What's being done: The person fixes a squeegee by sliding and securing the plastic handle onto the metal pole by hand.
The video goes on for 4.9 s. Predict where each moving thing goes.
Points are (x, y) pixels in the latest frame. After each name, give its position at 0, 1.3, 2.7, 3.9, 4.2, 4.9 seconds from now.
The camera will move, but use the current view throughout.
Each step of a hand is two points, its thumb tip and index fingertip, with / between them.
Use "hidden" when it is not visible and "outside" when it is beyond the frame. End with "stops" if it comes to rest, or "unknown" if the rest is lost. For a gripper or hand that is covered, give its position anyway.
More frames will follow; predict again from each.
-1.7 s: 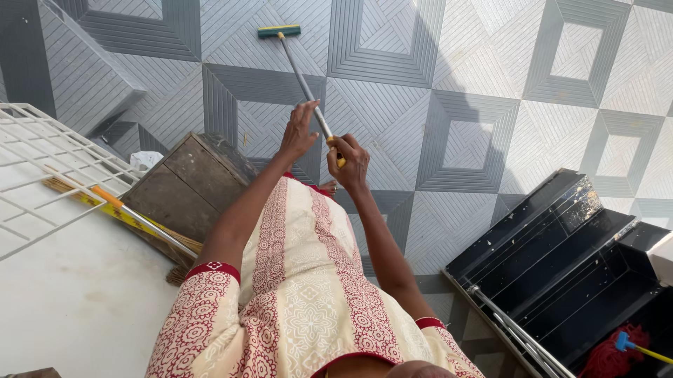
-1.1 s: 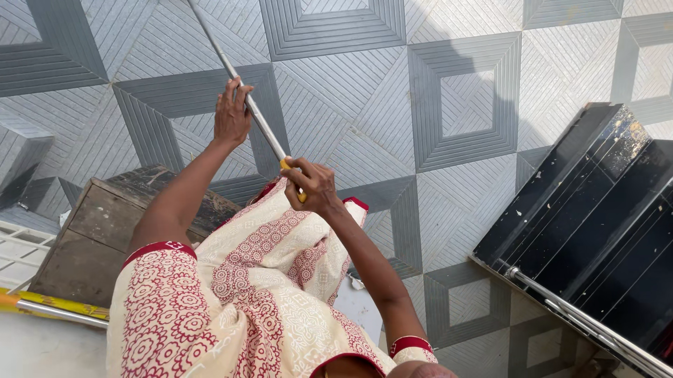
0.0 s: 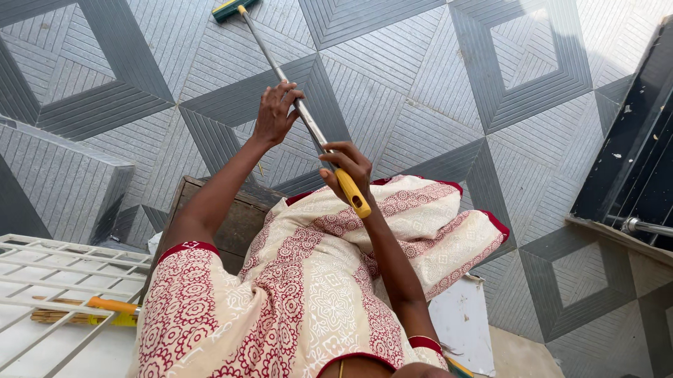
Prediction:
green squeegee with metal pole and yellow handle: (296, 101) (283, 100) (304, 103) (292, 94) (316, 114) (335, 106)
left hand: (301, 110)/(301, 95) (279, 88)/(274, 72) (313, 112)/(297, 92) (306, 93)/(295, 77) (331, 114)/(317, 106) (348, 102)/(331, 98)
right hand: (319, 167)/(324, 159) (290, 132)/(291, 134) (308, 154)/(316, 153) (288, 141)/(296, 148) (309, 155)/(310, 163) (334, 142)/(332, 143)

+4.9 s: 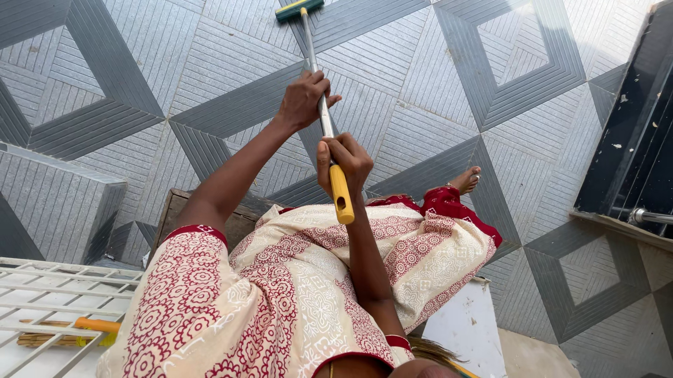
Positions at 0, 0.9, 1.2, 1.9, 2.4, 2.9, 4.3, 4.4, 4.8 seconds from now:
green squeegee with metal pole and yellow handle: (323, 105) (343, 95) (321, 110) (300, 95) (322, 112) (327, 105) (353, 108) (353, 99) (351, 111)
left hand: (340, 98)/(322, 97) (355, 95)/(344, 88) (324, 110)/(317, 102) (296, 96)/(299, 89) (320, 109)/(318, 99) (330, 100)/(324, 91) (365, 113)/(354, 101) (364, 107)/(357, 93) (362, 113)/(353, 103)
right hand: (324, 143)/(323, 144) (367, 132)/(358, 136) (363, 143)/(351, 146) (325, 132)/(325, 140) (352, 137)/(343, 141) (343, 132)/(342, 141) (359, 145)/(357, 141) (358, 136)/(353, 134) (354, 147)/(351, 140)

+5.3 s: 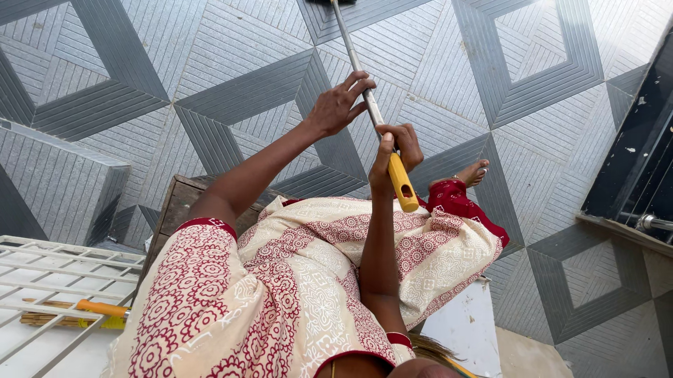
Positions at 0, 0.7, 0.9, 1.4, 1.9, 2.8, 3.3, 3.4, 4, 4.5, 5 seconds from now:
green squeegee with metal pole and yellow handle: (367, 94) (325, 87) (327, 110) (318, 117) (312, 131) (326, 109) (342, 104) (352, 121) (341, 104) (331, 109) (345, 120)
left hand: (369, 106)/(370, 86) (334, 97)/(329, 77) (334, 122)/(325, 104) (323, 126)/(311, 110) (325, 127)/(305, 123) (343, 102)/(327, 100) (359, 95)/(345, 96) (365, 109)/(354, 109) (357, 91)/(346, 93) (347, 95)/(336, 98) (360, 109)/(346, 112)
right hand: (389, 135)/(380, 127) (355, 127)/(347, 119) (376, 147)/(367, 138) (366, 143)/(357, 136) (349, 158)/(340, 152) (345, 145)/(341, 131) (357, 141)/(352, 139) (378, 162)/(370, 152) (354, 139)/(349, 134) (341, 142)/(334, 140) (373, 155)/(362, 150)

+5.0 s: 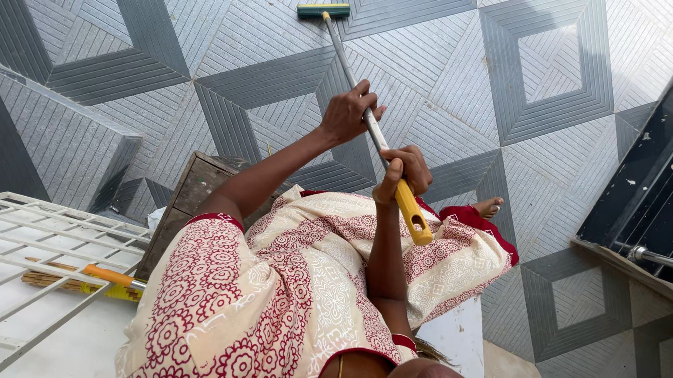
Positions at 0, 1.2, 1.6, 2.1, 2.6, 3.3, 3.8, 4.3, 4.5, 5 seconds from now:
green squeegee with metal pole and yellow handle: (369, 118) (310, 86) (315, 108) (314, 108) (320, 100) (301, 56) (297, 33) (313, 26) (317, 18) (336, 25)
left hand: (383, 107)/(368, 109) (329, 82)/(312, 85) (333, 100)/(313, 105) (332, 101)/(314, 107) (333, 97)/(322, 97) (313, 57)/(303, 53) (304, 56)/(304, 30) (315, 39)/(316, 25) (320, 44)/(319, 8) (334, 52)/(335, 12)
right hand: (398, 157)/(387, 150) (329, 132)/(326, 130) (345, 147)/(334, 144) (346, 147)/(336, 143) (352, 142)/(343, 140) (319, 135)/(327, 112) (316, 101)/(328, 88) (332, 87)/(339, 80) (321, 86)/(334, 71) (347, 84)/(354, 81)

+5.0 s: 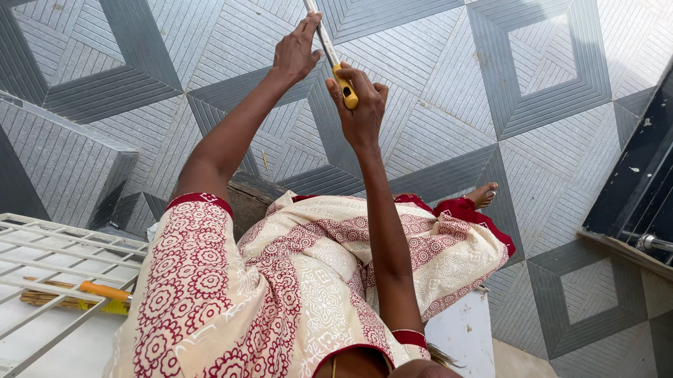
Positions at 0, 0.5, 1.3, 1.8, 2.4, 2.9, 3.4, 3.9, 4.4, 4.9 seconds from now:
green squeegee with metal pole and yellow handle: (318, 23) (322, 41) (330, 69) (340, 73) (348, 66) (352, 69) (364, 77) (365, 78) (371, 82) (364, 81)
left hand: (320, 51)/(317, 11) (320, 64)/(321, 34) (336, 86)/(336, 68) (352, 93)/(353, 71) (356, 97)/(364, 68) (362, 98)/(363, 65) (370, 103)/(374, 76) (376, 100)/(374, 83) (374, 104)/(377, 87) (379, 95)/(370, 89)
right hand: (330, 80)/(337, 77) (338, 97)/(341, 103) (361, 134)/(358, 137) (363, 132)/(362, 135) (371, 121)/(366, 123) (374, 123)/(370, 126) (385, 130)/(379, 133) (381, 127)/(378, 138) (388, 135)/(385, 143) (392, 138)/(387, 143)

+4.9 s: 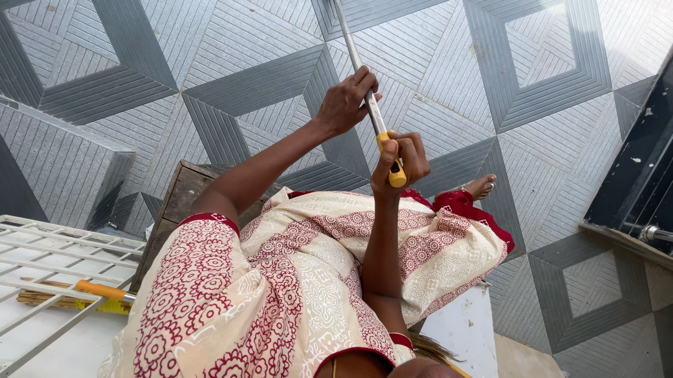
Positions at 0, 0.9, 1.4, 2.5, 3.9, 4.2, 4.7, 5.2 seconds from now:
green squeegee with metal pole and yellow handle: (364, 82) (326, 71) (320, 77) (305, 90) (310, 76) (329, 91) (332, 87) (339, 82)
left hand: (379, 96)/(370, 90) (351, 90)/(335, 86) (356, 102)/(325, 95) (333, 99)/(311, 109) (333, 88)/(319, 88) (351, 101)/(336, 102) (353, 98)/(339, 100) (357, 94)/(343, 98)
right hand: (393, 141)/(388, 145) (359, 130)/(361, 134) (376, 131)/(371, 135) (364, 142)/(360, 145) (343, 129)/(345, 137) (369, 146)/(367, 151) (363, 145)/(364, 151) (365, 141)/(366, 150)

